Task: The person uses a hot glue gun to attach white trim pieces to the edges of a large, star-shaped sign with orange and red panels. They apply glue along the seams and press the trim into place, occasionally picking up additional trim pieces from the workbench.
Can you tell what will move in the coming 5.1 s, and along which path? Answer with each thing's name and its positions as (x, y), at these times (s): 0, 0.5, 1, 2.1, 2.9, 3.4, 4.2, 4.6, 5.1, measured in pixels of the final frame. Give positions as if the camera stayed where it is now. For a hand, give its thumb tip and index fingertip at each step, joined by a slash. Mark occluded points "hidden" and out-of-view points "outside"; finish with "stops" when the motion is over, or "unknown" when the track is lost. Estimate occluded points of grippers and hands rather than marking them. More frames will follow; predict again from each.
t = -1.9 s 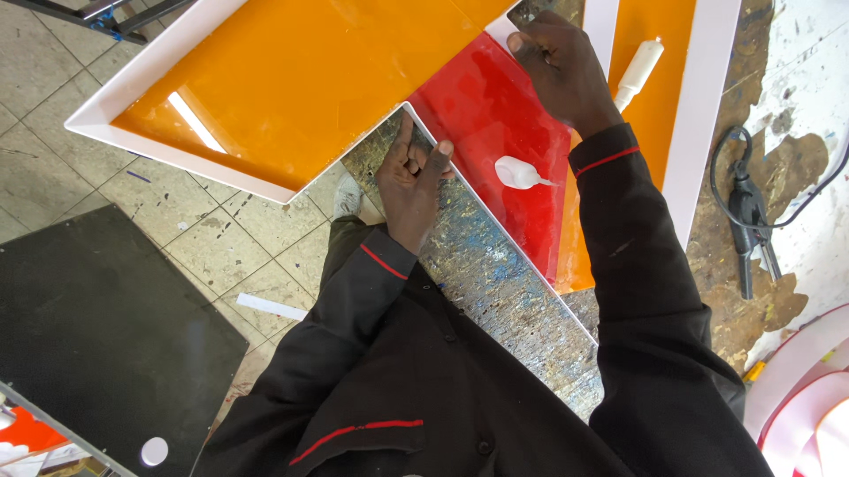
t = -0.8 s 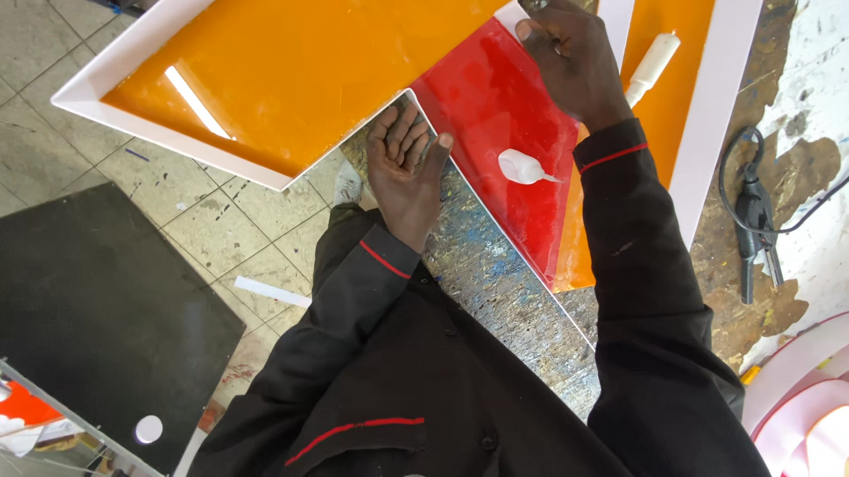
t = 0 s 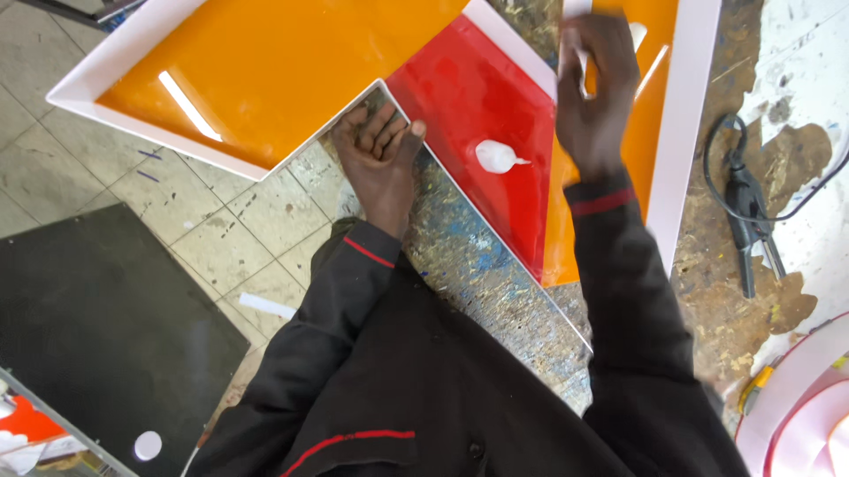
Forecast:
white glue squeeze bottle: (497, 158) (504, 150) (463, 92) (464, 98) (488, 80) (440, 80) stops
white spray bottle with long nozzle: (635, 36) (635, 36) (635, 36) (635, 36) (635, 36) (635, 36) (621, 62) (673, 85) (490, 140)
left hand: (417, 128)/(367, 112) (422, 125)/(372, 118) (420, 131)/(375, 120) (422, 129)/(380, 118) (423, 129)/(381, 120) (421, 131)/(376, 126) (419, 130)/(375, 125) (419, 132)/(378, 130) (424, 128)/(381, 135)
right hand: (570, 56)/(555, 39) (506, 155)/(499, 123) (458, 85)/(470, 61) (472, 80)/(476, 75) (493, 84)/(512, 64) (424, 87)/(428, 64) (641, 78)/(610, 45) (633, 90)/(652, 68) (488, 111)/(473, 145)

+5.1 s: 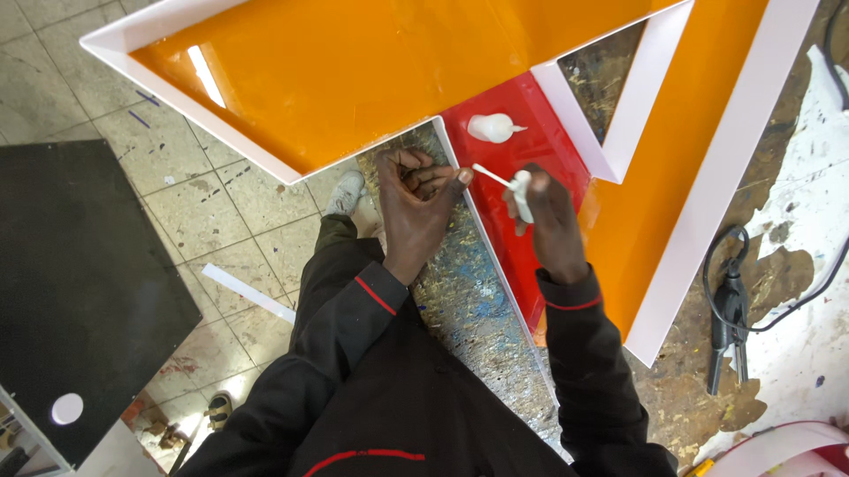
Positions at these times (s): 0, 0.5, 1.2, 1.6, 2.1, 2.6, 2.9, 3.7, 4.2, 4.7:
white spray bottle with long nozzle: (523, 196) (526, 194) (519, 187) (544, 197) (562, 209) stops
short flat white plastic piece: hidden hidden hidden hidden hidden outside outside outside (488, 338) (450, 271)
left hand: (468, 173)/(420, 164) (465, 171)/(423, 168) (465, 172)/(424, 170) (465, 171)/(426, 171) (471, 173)/(429, 170) (464, 157)/(419, 161) (457, 152)/(417, 162) (482, 175)/(443, 176) (469, 206)/(428, 201) (371, 139)/(392, 92)
right hand: (537, 174)/(507, 198) (539, 157)/(507, 199) (540, 152)/(500, 184) (557, 190)/(532, 194) (490, 217)/(488, 205) (564, 288)/(567, 279) (577, 327)/(579, 315) (532, 466)/(561, 468) (429, 296)/(452, 276) (395, 213)/(433, 194)

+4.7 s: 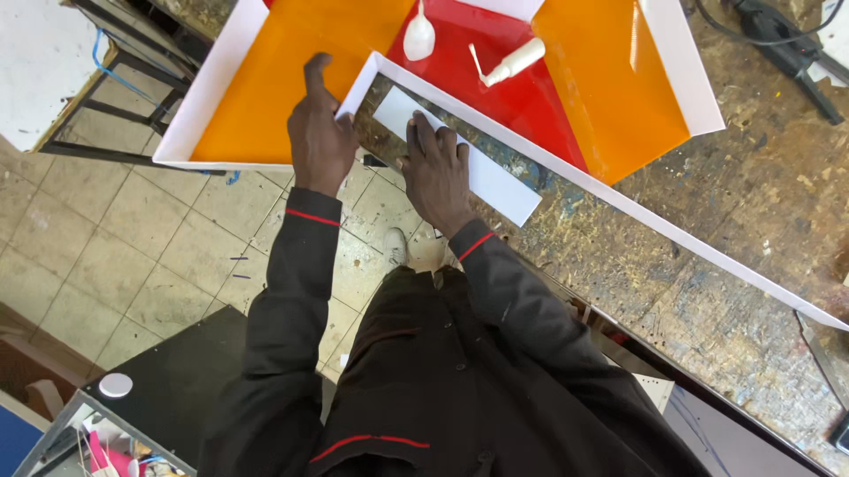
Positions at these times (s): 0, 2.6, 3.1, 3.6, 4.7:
short flat white plastic piece: (458, 156) (429, 127) (429, 127) (441, 142) (441, 145)
large orange and red sign with white trim: (411, 33) hidden hidden hidden (445, 53)

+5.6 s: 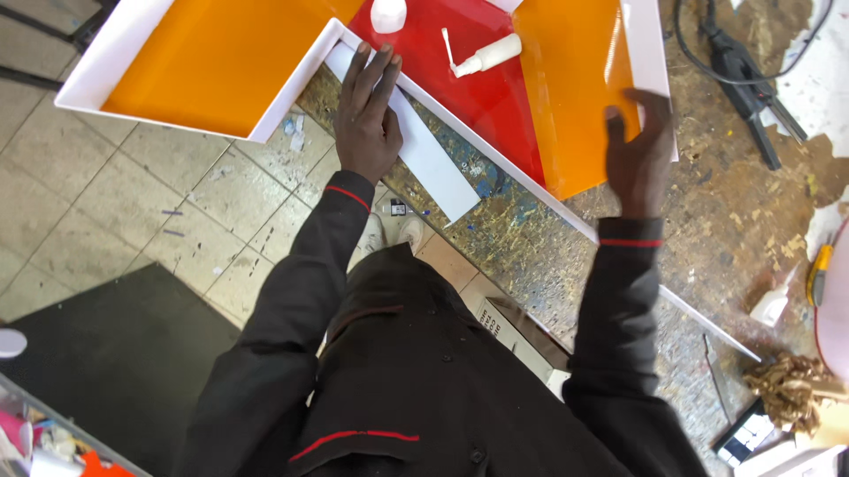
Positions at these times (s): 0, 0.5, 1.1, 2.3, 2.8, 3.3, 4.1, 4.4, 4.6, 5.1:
white glue squeeze bottle: (387, 15) (387, 15) (387, 15) (387, 15) (387, 15) (387, 15) (387, 15) (387, 15) (369, 15) (462, 60)
short flat white plastic piece: (406, 133) (397, 138) (421, 146) (449, 190) (445, 184) (452, 186) stops
large orange and red sign with white trim: (411, 27) (426, 51) (415, 28) (376, 6) stops
left hand: (372, 95)/(398, 59) (375, 98)/(389, 68) (439, 168)/(421, 129) (426, 141)/(379, 122) (427, 136)/(380, 125) (425, 134)/(378, 129) (424, 132)/(381, 132) stops
right hand: (610, 113)/(620, 95) (637, 132)/(670, 106) (658, 145)/(660, 145) (480, 232)/(482, 189) (483, 213)/(482, 191) (497, 232)/(492, 202) (477, 138)/(464, 103) (371, 52)/outside (370, 33)/outside (450, 75)/(455, 46)

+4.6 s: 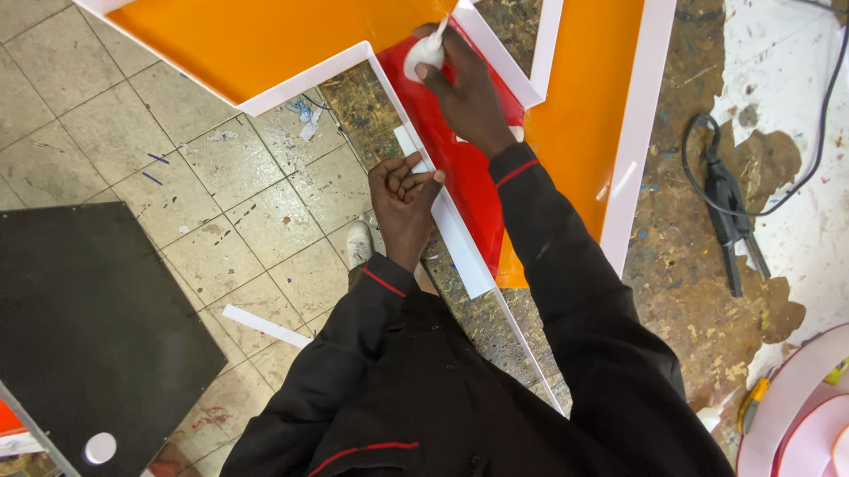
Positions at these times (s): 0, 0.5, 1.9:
white glue squeeze bottle: (424, 57) (489, 124) (464, 114)
right hand: (421, 72)/(417, 40) (481, 132)/(493, 109) (460, 117)/(471, 99)

